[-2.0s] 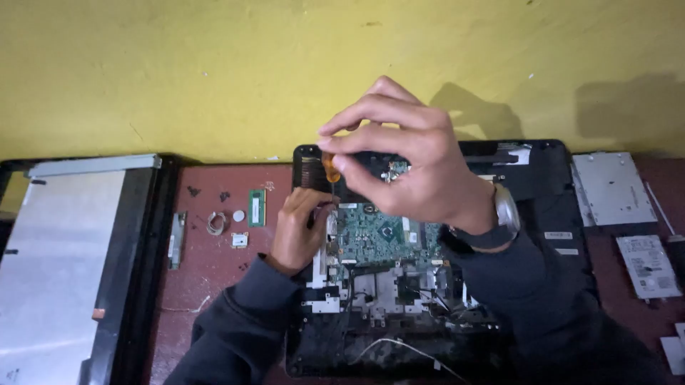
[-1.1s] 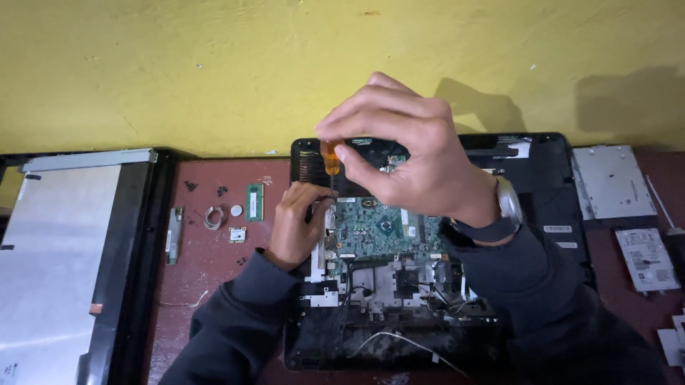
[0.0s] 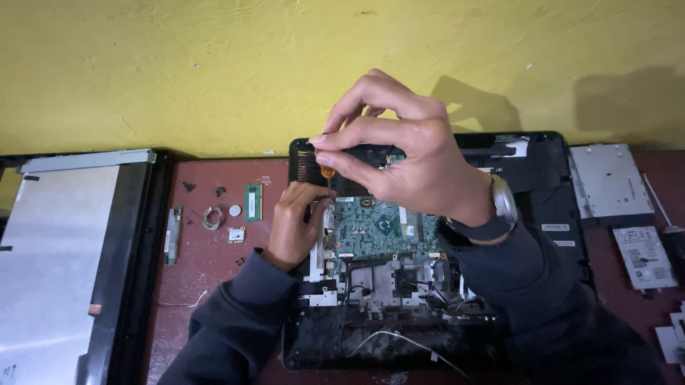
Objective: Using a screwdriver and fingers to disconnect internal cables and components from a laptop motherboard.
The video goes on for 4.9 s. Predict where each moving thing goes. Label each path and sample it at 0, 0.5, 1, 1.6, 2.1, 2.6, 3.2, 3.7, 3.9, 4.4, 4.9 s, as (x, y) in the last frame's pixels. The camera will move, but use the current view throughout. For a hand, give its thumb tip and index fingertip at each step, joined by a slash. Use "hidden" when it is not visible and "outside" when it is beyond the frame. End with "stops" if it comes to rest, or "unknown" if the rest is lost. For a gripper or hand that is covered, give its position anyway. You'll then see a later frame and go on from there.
left hand: (328, 200)/(332, 196) (328, 200)/(331, 196) (328, 201)/(332, 196) (328, 201)/(331, 196) (328, 201)/(331, 196) (327, 201)/(329, 196) (327, 201)/(331, 198) (328, 201)/(331, 197) (327, 202)/(331, 196) (327, 202)/(330, 196) (317, 211)/(330, 197)
right hand: (318, 160)/(320, 150) (319, 159)/(316, 149) (320, 157)/(321, 152) (322, 159)/(322, 147) (323, 153)/(319, 144) (326, 149)/(319, 136) (329, 150)/(315, 135) (328, 151)/(317, 146) (324, 154)/(313, 145) (329, 154)/(315, 145) (324, 157)/(314, 128)

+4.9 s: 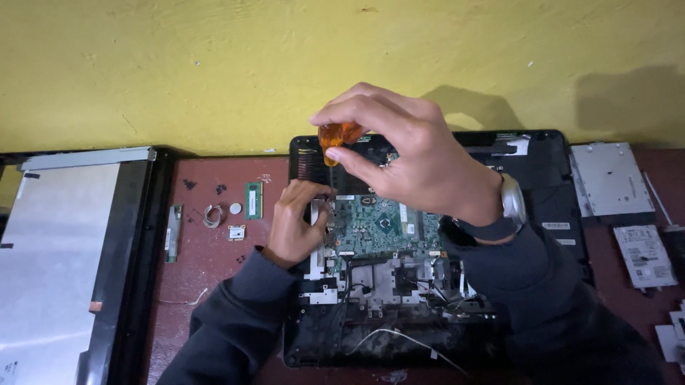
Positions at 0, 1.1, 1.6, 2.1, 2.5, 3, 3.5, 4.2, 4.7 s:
orange-handled screwdriver: (331, 158) (338, 139) (332, 147) (339, 150) (345, 148) (393, 135) (398, 131) (399, 135) (403, 141)
left hand: (319, 209)/(332, 195) (228, 226)/(227, 219) (219, 284)/(240, 258) (221, 277)/(249, 250) (223, 269)/(235, 253) (353, 223)/(352, 187) (389, 186)/(392, 180) (387, 187)/(389, 185) (390, 186)/(394, 179)
right hand: (327, 154)/(318, 124) (342, 128)/(345, 93) (335, 137)/(337, 101) (336, 137)/(338, 106) (344, 130)/(351, 94) (393, 121)/(401, 87) (392, 121)/(395, 91) (392, 112)/(396, 94) (391, 121)/(412, 104)

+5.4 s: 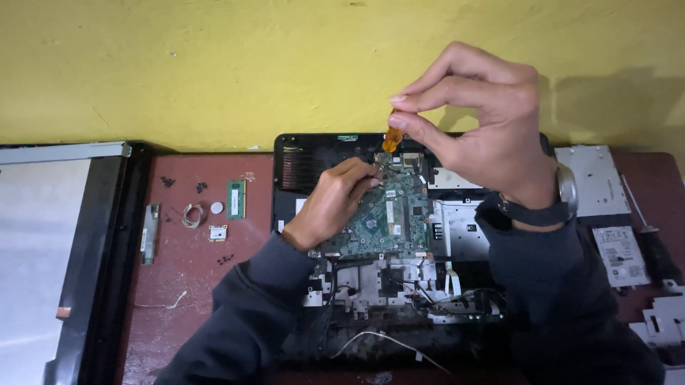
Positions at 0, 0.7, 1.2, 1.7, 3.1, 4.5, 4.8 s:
right hand: (384, 117)/(396, 106) (394, 121)/(394, 113) (390, 126)/(398, 115) (389, 125)/(400, 108) (389, 124)/(399, 114) (389, 125)/(398, 107) (408, 113)/(400, 105)

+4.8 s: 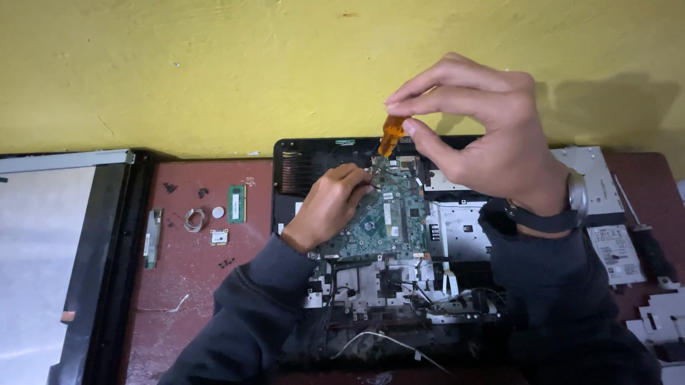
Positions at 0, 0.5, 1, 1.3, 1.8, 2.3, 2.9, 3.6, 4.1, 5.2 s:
right hand: (398, 118)/(391, 111) (390, 128)/(392, 111) (382, 127)/(390, 110) (400, 119)/(393, 108) (400, 119)/(392, 103) (398, 119)/(390, 112) (377, 135)/(378, 112) (389, 127)/(389, 120) (380, 134)/(382, 123) (384, 130)/(376, 116)

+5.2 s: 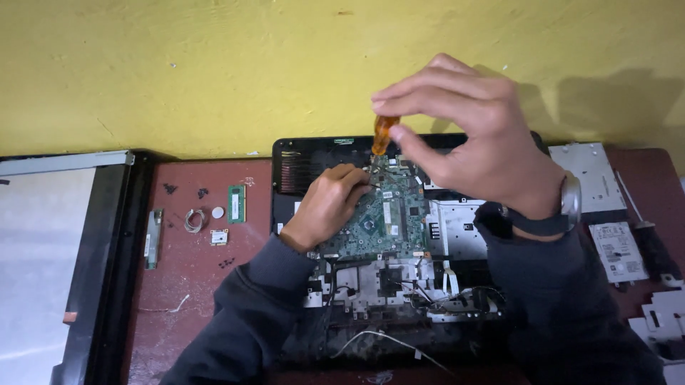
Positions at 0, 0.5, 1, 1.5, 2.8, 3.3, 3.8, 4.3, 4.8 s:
orange-handled screwdriver: (381, 140) (380, 141) (380, 145) (385, 143) (381, 140) (383, 141) (422, 111) (410, 108) (408, 106)
small black screw: hidden hidden hidden hidden hidden hidden (337, 177) (210, 255) hidden
left hand: (367, 188)/(366, 185) (362, 193)/(365, 187) (362, 192)/(366, 187) (361, 192)/(367, 185) (364, 193)/(372, 171) (359, 188)/(370, 164) (337, 184)/(328, 159) (208, 262)/(192, 255) (208, 271)/(204, 262)
right hand: (383, 128)/(376, 114) (380, 128)/(380, 114) (379, 131)/(378, 119) (375, 133)/(380, 112) (387, 132)/(373, 109) (385, 127)/(375, 113) (453, 75)/(462, 50) (438, 84)/(456, 42) (440, 85)/(455, 44)

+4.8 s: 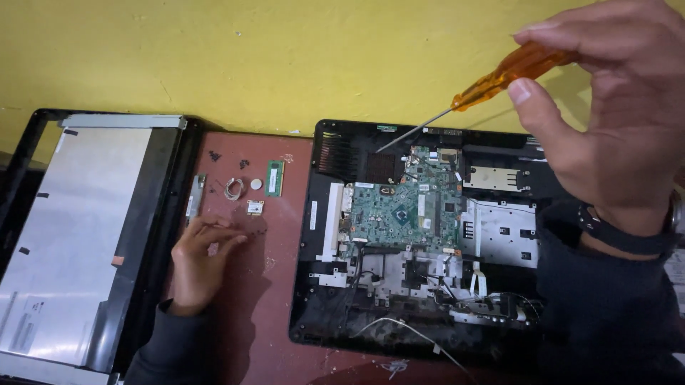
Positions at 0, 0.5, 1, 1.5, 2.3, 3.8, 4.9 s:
orange-handled screwdriver: (474, 94) (470, 95) (473, 99) (468, 101) (475, 96) (458, 87) (459, 82)
left hand: (242, 240)/(239, 232) (246, 239)/(246, 229) (241, 240)/(247, 233) (248, 242)/(248, 239) (307, 236)/(306, 201) (424, 139)/(429, 130) (419, 142)/(423, 134)
right hand: (513, 74)/(541, 29) (503, 73)/(521, 31) (498, 73)/(525, 40) (492, 74)/(516, 39) (482, 74)/(491, 47) (460, 73)/(458, 47) (455, 46)/(478, 38)

